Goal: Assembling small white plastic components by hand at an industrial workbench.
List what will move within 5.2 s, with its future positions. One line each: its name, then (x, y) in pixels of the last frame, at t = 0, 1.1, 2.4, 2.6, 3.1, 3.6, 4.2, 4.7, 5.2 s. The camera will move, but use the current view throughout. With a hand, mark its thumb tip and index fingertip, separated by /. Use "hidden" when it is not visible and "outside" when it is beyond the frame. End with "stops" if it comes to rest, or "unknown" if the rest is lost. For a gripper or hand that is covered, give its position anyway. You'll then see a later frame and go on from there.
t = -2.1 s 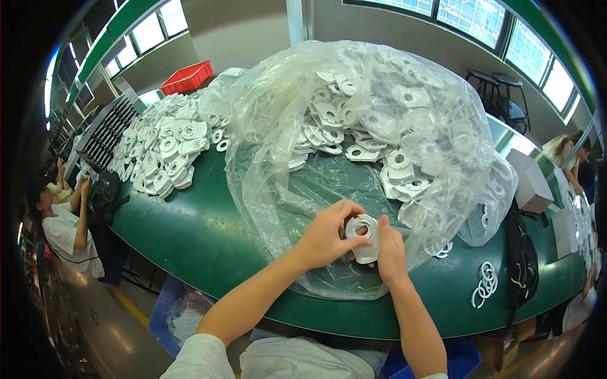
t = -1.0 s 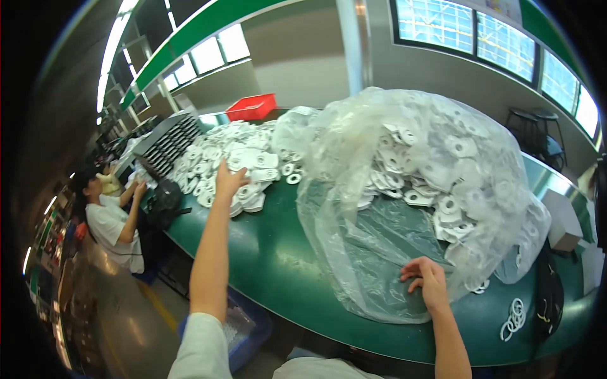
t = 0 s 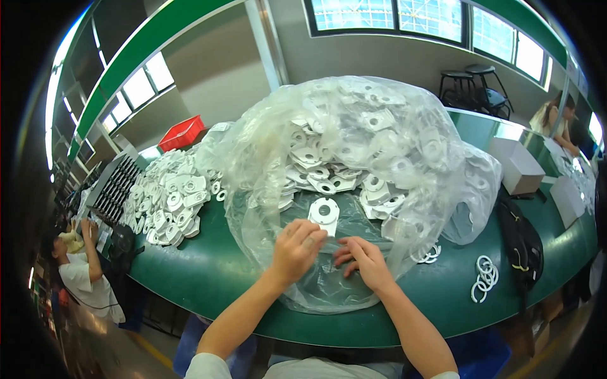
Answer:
white plastic plate with round hole: (323, 216) (316, 253) (345, 248) (348, 253) (347, 252) (343, 246) (338, 245) (345, 243) (351, 243)
white split ring: (479, 293) (479, 293) (479, 293) (479, 293) (479, 293) (479, 293) (396, 262) (305, 224) (277, 238)
left hand: (320, 240)/(321, 233) (454, 218)/(458, 205) (326, 241)/(328, 241) (330, 245)/(331, 243) (334, 254)/(337, 243) (340, 248)/(343, 234) (460, 279)/(464, 275) (307, 219)/(311, 206) (281, 235)/(282, 228)
right hand: (349, 240)/(337, 246) (318, 260)/(320, 251) (351, 259)/(350, 222) (352, 249)/(352, 226) (347, 253)/(349, 230) (334, 251)/(342, 243) (334, 248)/(339, 242) (341, 242)/(346, 234) (355, 236)/(352, 235)

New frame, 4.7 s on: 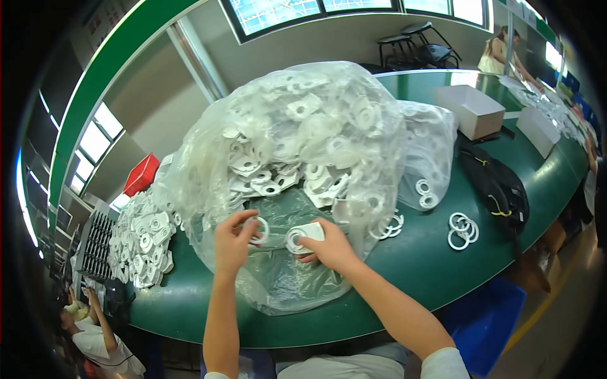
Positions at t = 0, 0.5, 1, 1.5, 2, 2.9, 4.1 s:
white plastic plate with round hole: (305, 238) (312, 237) (301, 248) (304, 245) (305, 244) (299, 252) (299, 255)
white split ring: (257, 230) (239, 250) (286, 249) (289, 247) stops
left hand: (261, 225)/(262, 210) (244, 245)/(244, 238) (282, 242)/(283, 237) (285, 243)/(285, 239) (285, 245)/(284, 237) (283, 246)/(284, 235) (287, 248)/(289, 237)
right hand: (301, 238)/(305, 228) (313, 228)/(312, 228) (310, 238)/(301, 234) (303, 246)/(301, 234) (307, 243)/(305, 236) (302, 257)/(297, 244) (301, 245)/(297, 251)

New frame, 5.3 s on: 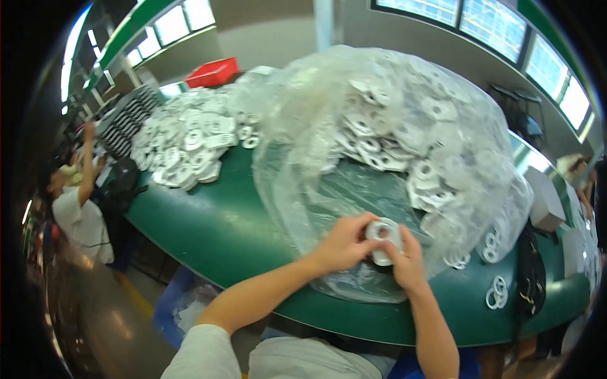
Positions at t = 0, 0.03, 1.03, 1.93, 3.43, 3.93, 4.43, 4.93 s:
white plastic plate with round hole: hidden hidden (360, 153) (383, 225) (385, 228) (385, 230) (388, 238) (382, 255)
small white round insert: hidden hidden hidden hidden (389, 219) (389, 220) (389, 228) (376, 244)
white split ring: hidden hidden hidden hidden (498, 288) (410, 195) (362, 216) (375, 242)
white split ring: hidden hidden (498, 302) (498, 302) (491, 302) (455, 315) stops
white split ring: hidden hidden hidden (493, 287) (496, 292) (471, 269) (426, 232) (426, 232)
left hand: (384, 243)/(384, 229) (384, 242)/(384, 229) (346, 163)/(354, 152) (477, 243)/(480, 239) (481, 307)/(487, 302) (410, 188)/(415, 184) (370, 204)/(369, 201) (382, 234)/(384, 229)
right hand: (384, 240)/(380, 232) (385, 242)/(382, 232) (381, 239)/(369, 243) (376, 227)/(382, 217) (392, 224)/(385, 217) (393, 223)/(386, 216) (394, 239)/(386, 223) (385, 262)/(373, 233)

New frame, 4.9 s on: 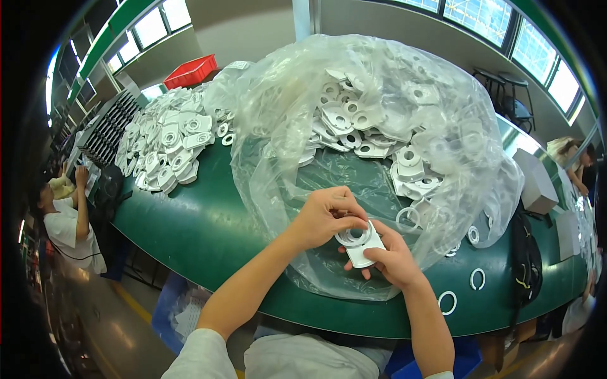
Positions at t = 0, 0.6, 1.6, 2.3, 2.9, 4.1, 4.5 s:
white plastic plate with round hole: (363, 245) (362, 252) (376, 231) (366, 244) (377, 232) (379, 223) (368, 245)
small white round insert: (356, 234) (353, 241) (377, 220) (366, 234) hidden hidden (364, 236)
white split ring: (354, 232) (353, 238) (377, 217) (366, 231) (376, 228) (378, 221) (364, 235)
left hand: (361, 224)/(363, 218) (366, 230)/(369, 224) (363, 216)/(366, 212) (367, 220)/(366, 218) (370, 231)/(372, 223) (368, 226)/(371, 208) (352, 223)/(361, 217)
right hand: (366, 253)/(352, 223) (359, 248)/(347, 228) (382, 223)/(373, 215) (378, 222)/(366, 237) (378, 232)/(376, 234) (377, 233)/(385, 202) (377, 227)/(358, 232)

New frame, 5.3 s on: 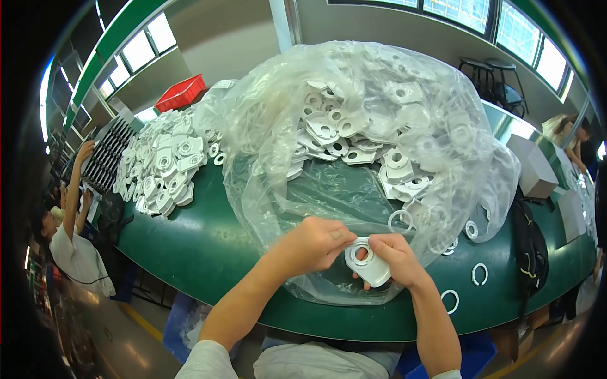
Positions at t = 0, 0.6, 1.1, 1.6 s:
white plastic plate with round hole: (367, 262) (371, 262) (372, 247) (383, 240)
small white round insert: (361, 254) (365, 254) (367, 239) hidden
white split ring: (361, 252) (365, 252) (369, 234) hidden
left hand: (345, 243)/(354, 239) (342, 246)/(356, 239) (351, 238)/(362, 226) (354, 248)/(362, 243)
right hand: (370, 239)/(358, 256) (374, 238)/(359, 253) (371, 238)/(363, 241) (371, 255)/(373, 234)

